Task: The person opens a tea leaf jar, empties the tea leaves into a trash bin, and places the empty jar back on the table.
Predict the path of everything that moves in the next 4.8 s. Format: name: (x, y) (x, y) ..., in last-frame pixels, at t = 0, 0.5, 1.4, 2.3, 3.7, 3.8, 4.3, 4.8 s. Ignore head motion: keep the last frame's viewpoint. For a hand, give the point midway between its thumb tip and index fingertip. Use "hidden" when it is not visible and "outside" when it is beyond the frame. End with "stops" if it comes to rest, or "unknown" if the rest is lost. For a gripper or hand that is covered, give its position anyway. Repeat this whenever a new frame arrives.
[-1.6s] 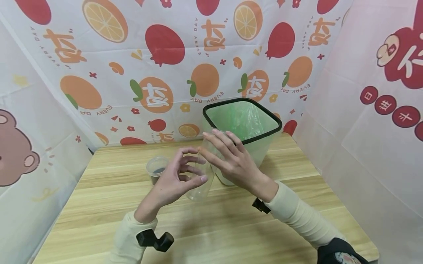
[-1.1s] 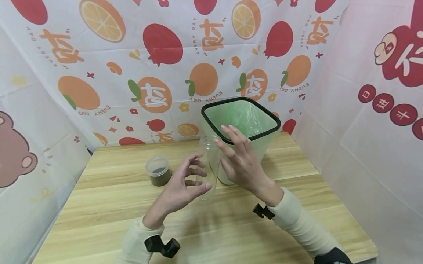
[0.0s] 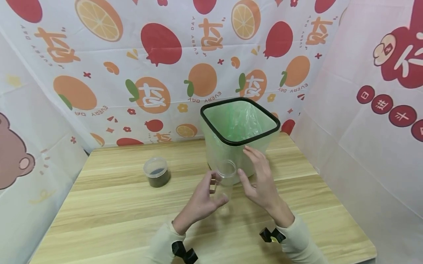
tall clear bottle: (224, 185) (234, 187) (245, 185) (254, 182) (248, 188) stops
left hand: (214, 188) (223, 191) (235, 190) (240, 189) (212, 193) (207, 191) (181, 188) (160, 191)
right hand: (231, 161) (243, 163) (258, 166) (268, 167) (266, 155) (264, 154) (245, 151) (222, 154)

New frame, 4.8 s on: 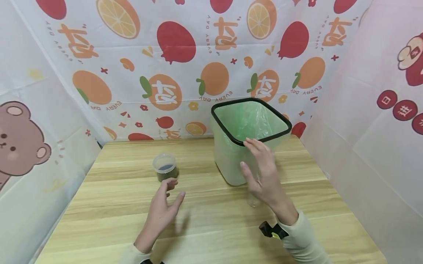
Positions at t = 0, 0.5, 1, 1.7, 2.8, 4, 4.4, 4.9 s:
left hand: (169, 188) (154, 191) (137, 194) (122, 200) (101, 214) (102, 216) stops
right hand: (232, 154) (214, 157) (200, 158) (191, 153) (176, 151) (162, 160) (156, 164) (153, 165)

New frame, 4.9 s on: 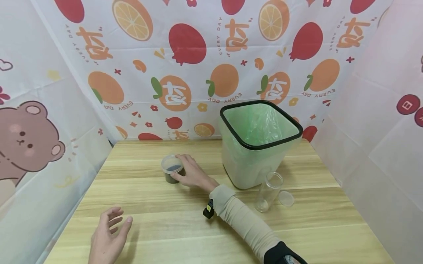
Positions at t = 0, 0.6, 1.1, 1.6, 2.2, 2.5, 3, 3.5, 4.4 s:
clear jar of tea leaves: (172, 172) (172, 172) (172, 172) (175, 170) (181, 167) (182, 167) (182, 168) (179, 170) (181, 173)
wide translucent jar lid: (172, 162) (171, 162) (171, 162) (175, 159) (182, 157) (184, 156) (185, 157) (185, 159) (189, 161)
left hand: (113, 214) (112, 215) (115, 214) (119, 210) (134, 198) (142, 192) (152, 185) (158, 177) (166, 175)
right hand: (162, 165) (159, 166) (159, 165) (163, 162) (170, 160) (171, 160) (172, 160) (171, 163) (176, 164)

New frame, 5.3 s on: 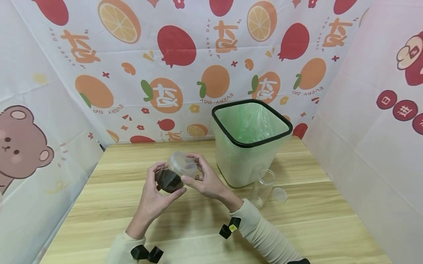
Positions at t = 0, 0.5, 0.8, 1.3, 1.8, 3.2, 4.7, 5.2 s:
clear jar of tea leaves: (174, 176) (175, 177) (176, 177) (175, 179) (175, 181) (176, 183) stops
wide translucent jar lid: (184, 164) (184, 164) (185, 164) (185, 165) (185, 166) (188, 172) stops
left hand: (163, 176) (163, 177) (166, 176) (166, 179) (166, 180) (167, 184) stops
right hand: (172, 166) (171, 167) (169, 164) (168, 162) (168, 166) (170, 174) (170, 163) (168, 168)

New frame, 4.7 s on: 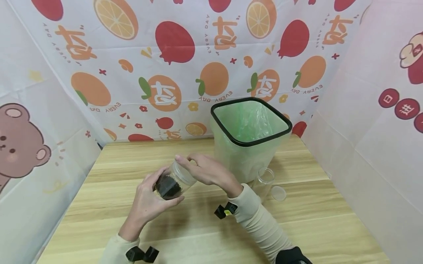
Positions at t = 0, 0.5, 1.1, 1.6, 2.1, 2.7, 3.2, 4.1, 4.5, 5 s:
clear jar of tea leaves: (174, 182) (173, 184) (172, 184) (173, 185) (172, 187) (166, 185) (163, 185) stops
wide translucent jar lid: (185, 170) (183, 172) (182, 171) (182, 175) (184, 177) (192, 170) (196, 181) (203, 191) stops
left hand: (165, 184) (165, 185) (164, 185) (164, 188) (164, 189) (156, 188) (153, 188) stops
right hand: (168, 162) (166, 167) (164, 171) (167, 180) (172, 182) (179, 176) (182, 183) (189, 191) stops

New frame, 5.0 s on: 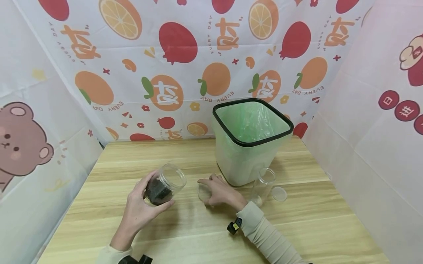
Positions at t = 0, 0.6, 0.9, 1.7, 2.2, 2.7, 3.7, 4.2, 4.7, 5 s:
clear jar of tea leaves: (165, 185) (165, 185) (163, 184) (162, 176) (166, 168) (175, 159) (196, 143) (206, 131) (217, 123) (222, 120)
left hand: (154, 188) (154, 187) (152, 187) (149, 179) (152, 173) (162, 163) (184, 147) (194, 134) (206, 124) (210, 119)
right hand: (191, 193) (190, 192) (187, 185) (178, 173) (180, 165) (194, 152) (238, 135) (255, 134) (269, 136) (272, 136)

